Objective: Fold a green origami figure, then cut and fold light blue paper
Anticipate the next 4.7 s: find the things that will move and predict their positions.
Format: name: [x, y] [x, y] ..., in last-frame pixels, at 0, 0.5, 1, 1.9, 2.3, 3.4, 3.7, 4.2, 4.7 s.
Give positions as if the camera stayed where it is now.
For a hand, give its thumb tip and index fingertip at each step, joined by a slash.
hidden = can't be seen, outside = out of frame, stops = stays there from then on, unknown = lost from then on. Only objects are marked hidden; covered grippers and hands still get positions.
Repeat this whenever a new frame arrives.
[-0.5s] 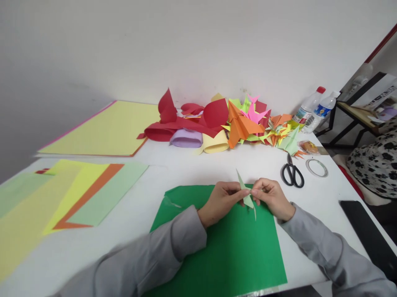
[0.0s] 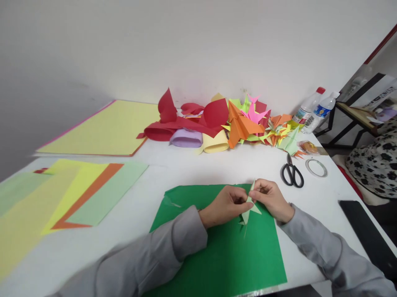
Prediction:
light green origami figure: [249, 205] [249, 210] [249, 210] [247, 195] [248, 192] [248, 191] [247, 191] [249, 195] [251, 188]
left hand: [256, 205]/[241, 210] [256, 209]/[238, 213] [256, 210]/[241, 214] [251, 187]/[244, 200] [254, 191]/[242, 201] [256, 199]/[251, 206] [255, 201]/[252, 206] [253, 191]/[241, 200] [251, 187]/[243, 197]
right hand: [248, 193]/[254, 196] [254, 185]/[256, 193] [255, 185]/[256, 195] [250, 189]/[254, 197] [250, 185]/[254, 195] [250, 187]/[254, 195] [250, 186]/[255, 195] [250, 188]/[256, 196] [251, 191]/[254, 204]

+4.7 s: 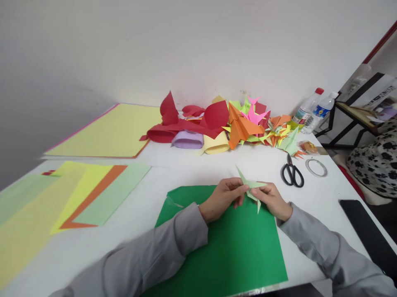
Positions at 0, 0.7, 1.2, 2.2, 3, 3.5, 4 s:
light green origami figure: [251, 187] [246, 181] [245, 181] [247, 183] [250, 185] [250, 189] [251, 190]
left hand: [251, 187]/[244, 196] [247, 181]/[243, 191] [247, 181]/[242, 193] [248, 185]/[248, 183] [251, 185]/[246, 200] [255, 189]/[242, 208] [255, 189]/[242, 208]
right hand: [251, 190]/[254, 203] [256, 184]/[261, 199] [254, 185]/[258, 205] [262, 177]/[264, 193] [253, 192]/[249, 186] [253, 194]/[253, 189] [253, 194]/[255, 195]

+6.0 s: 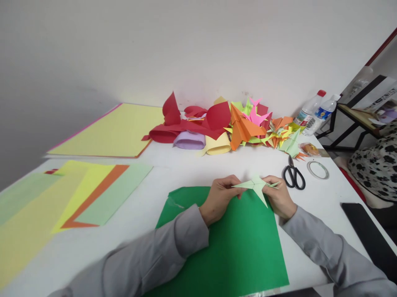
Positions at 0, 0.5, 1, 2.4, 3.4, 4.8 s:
light green origami figure: [257, 186] [261, 182] [260, 185] [263, 182] [261, 177] [254, 189]
left hand: [247, 189]/[241, 195] [245, 186]/[239, 191] [248, 188]/[248, 187] [249, 194]/[246, 201] [244, 181]/[241, 180] [245, 189]/[243, 190]
right hand: [257, 189]/[260, 187] [261, 185]/[264, 183] [260, 188]/[263, 185] [265, 181]/[266, 178] [262, 186]/[255, 183] [264, 188]/[253, 186]

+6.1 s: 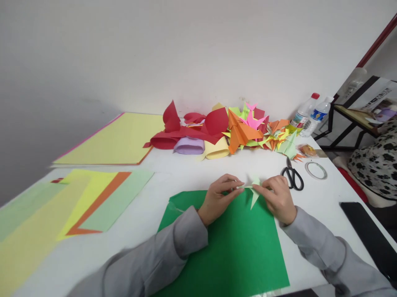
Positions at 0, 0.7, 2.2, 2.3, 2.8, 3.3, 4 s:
light green origami figure: [254, 189] [255, 185] [249, 165] [248, 163] [252, 165] [251, 170] [246, 172]
left hand: [244, 191]/[246, 187] [255, 200]/[257, 187] [248, 168]/[249, 169] [249, 168]/[250, 167] [252, 172]/[247, 172] [250, 169]/[252, 168] [250, 173]/[244, 178]
right hand: [264, 189]/[252, 187] [264, 186]/[263, 189] [249, 171]/[249, 176] [249, 172]/[248, 175] [249, 170]/[250, 174] [252, 175]/[252, 173] [248, 176]/[251, 186]

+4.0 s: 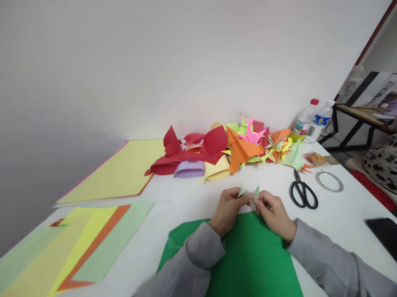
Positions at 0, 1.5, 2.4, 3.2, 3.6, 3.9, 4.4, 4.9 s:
light green origami figure: [250, 194] [250, 191] [253, 209] [256, 202] [254, 199] [249, 190] [246, 187] [246, 187]
left hand: [255, 196]/[249, 202] [252, 192]/[248, 194] [263, 208]/[256, 212] [259, 199]/[258, 201] [253, 193]/[252, 197] [247, 187]/[246, 192] [244, 185]/[242, 187] [256, 200]/[252, 183]
right hand: [253, 199]/[258, 209] [253, 199]/[258, 211] [258, 198]/[263, 208] [267, 191]/[267, 208] [260, 195]/[262, 206] [250, 201]/[258, 212] [249, 202]/[253, 208] [253, 202]/[252, 202]

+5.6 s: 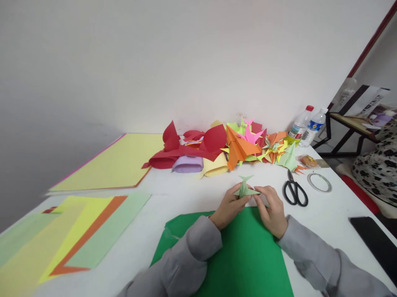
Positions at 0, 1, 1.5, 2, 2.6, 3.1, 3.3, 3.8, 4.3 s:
light green origami figure: [245, 189] [247, 191] [248, 192] [247, 195] [238, 189] [238, 187] [237, 187] [237, 185] [232, 181]
black scissors: [293, 188] [293, 188] [293, 188] [293, 188] [291, 182] [289, 185] [284, 185] [272, 201] [263, 223]
left hand: [254, 194]/[250, 193] [255, 198]/[253, 195] [251, 194]/[251, 195] [248, 195]/[247, 197] [242, 187]/[241, 189] [241, 185]/[242, 188] [241, 184]/[242, 189] [242, 184]/[242, 187] [236, 180]/[235, 182]
right hand: [257, 197]/[251, 189] [257, 195]/[254, 191] [262, 195]/[255, 195] [263, 201]/[257, 202] [285, 187]/[287, 184] [295, 192]/[293, 188] [283, 191]/[287, 181] [273, 197]/[261, 191] [260, 220]/[248, 216]

